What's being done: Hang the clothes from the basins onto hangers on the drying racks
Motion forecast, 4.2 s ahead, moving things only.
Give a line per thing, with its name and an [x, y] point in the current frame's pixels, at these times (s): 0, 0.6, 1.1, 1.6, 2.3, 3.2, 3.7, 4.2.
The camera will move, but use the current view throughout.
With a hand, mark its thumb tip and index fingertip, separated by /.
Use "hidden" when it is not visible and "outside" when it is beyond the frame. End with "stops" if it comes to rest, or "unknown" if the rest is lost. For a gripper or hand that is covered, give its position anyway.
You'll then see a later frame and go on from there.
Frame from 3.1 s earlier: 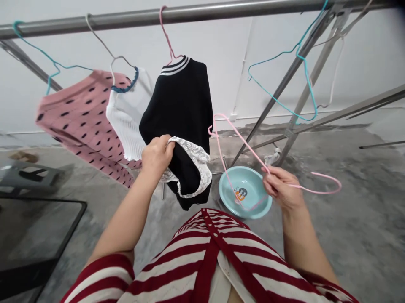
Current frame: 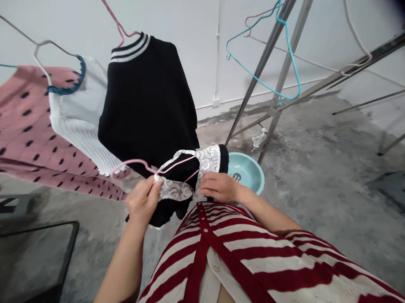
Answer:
black top with white lace collar: [184, 181] [185, 185] [188, 184] [187, 185] [191, 185] [212, 145] [222, 126] [205, 113]
pink hanger: [161, 171] [149, 178] [177, 162] [219, 144] [187, 143] [213, 62] outside [204, 25]
left hand: [160, 182]/[161, 179] [149, 187]/[150, 187] [157, 187]/[152, 174] [118, 186]/[121, 185] [154, 162]/[158, 158] [115, 174]/[116, 162] [144, 189]/[147, 184] [149, 200]/[152, 195]
right hand: [206, 185]/[205, 184] [234, 161]/[225, 147] [222, 161]/[219, 160] [247, 149]/[246, 149] [244, 151]/[243, 145] unknown

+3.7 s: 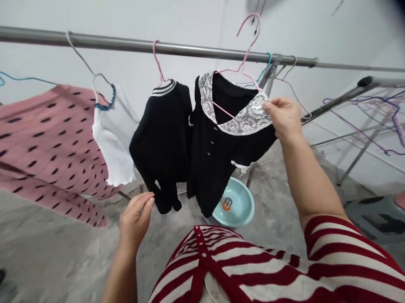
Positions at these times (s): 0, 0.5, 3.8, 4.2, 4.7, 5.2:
black top with white lace collar: [225, 147] [211, 137] hidden hidden hidden hidden
pink hanger: [239, 74] [217, 84] hidden hidden hidden hidden
left hand: [152, 200]/[156, 196] [152, 214]/[154, 210] [381, 217]/[376, 222] [393, 207]/[387, 211] outside outside
right hand: [263, 104]/[265, 106] [233, 112]/[233, 112] outside/[392, 243] outside/[402, 222] outside outside

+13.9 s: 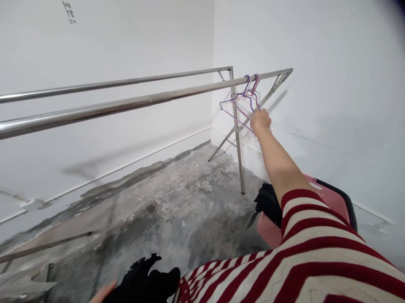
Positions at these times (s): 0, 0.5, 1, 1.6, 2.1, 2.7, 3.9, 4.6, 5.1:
black jacket with shiny buttons: hidden [132, 302] [128, 278] outside outside outside [73, 294] outside outside
purple hanger: [240, 103] [248, 137] [219, 181] [168, 261] [150, 243] [130, 302] [40, 277] outside outside
right hand: [256, 116]/[255, 114] [249, 160]/[250, 156] unknown

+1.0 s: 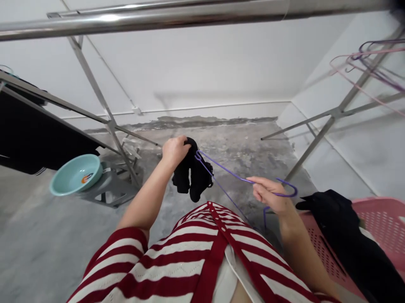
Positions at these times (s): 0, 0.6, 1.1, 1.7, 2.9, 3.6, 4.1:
black jacket with shiny buttons: [191, 171] [191, 171] [181, 180] [172, 182] [167, 158] [141, 176] [147, 160]
purple hanger: [304, 146] [224, 176] [220, 157] [218, 172] [156, 139] [122, 147] [149, 125]
left hand: [188, 145]/[186, 143] [184, 166]/[185, 159] [182, 155]/[177, 154] [157, 169]/[156, 162] [123, 161]/[122, 156] [84, 164]/[79, 159] [105, 148]/[88, 137]

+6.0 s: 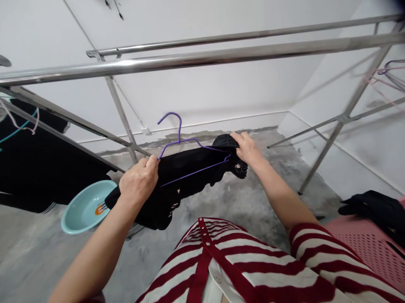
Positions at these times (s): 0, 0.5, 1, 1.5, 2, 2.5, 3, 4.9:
black jacket with shiny buttons: [180, 181] [189, 191] [199, 190] [160, 181] [92, 189] [89, 197] [141, 153] [141, 153]
purple hanger: [182, 147] [181, 155] [179, 152] [103, 111] [66, 105] [68, 118] [58, 110] hidden
dark navy garment: [377, 210] [377, 210] [377, 210] [377, 210] [377, 210] [377, 210] [377, 210] outside
left hand: [157, 162]/[155, 165] [159, 165]/[159, 159] [146, 156]/[146, 149] [146, 209]/[142, 199] [136, 242]/[142, 235] [137, 237]/[144, 230] [158, 221]/[163, 217] [263, 188]/[256, 187]
right hand: [240, 148]/[230, 137] [227, 170]/[224, 160] [233, 181]/[230, 179] [124, 155]/[135, 152] [55, 140]/[62, 143] [47, 148]/[55, 151] [189, 180]/[188, 178] unknown

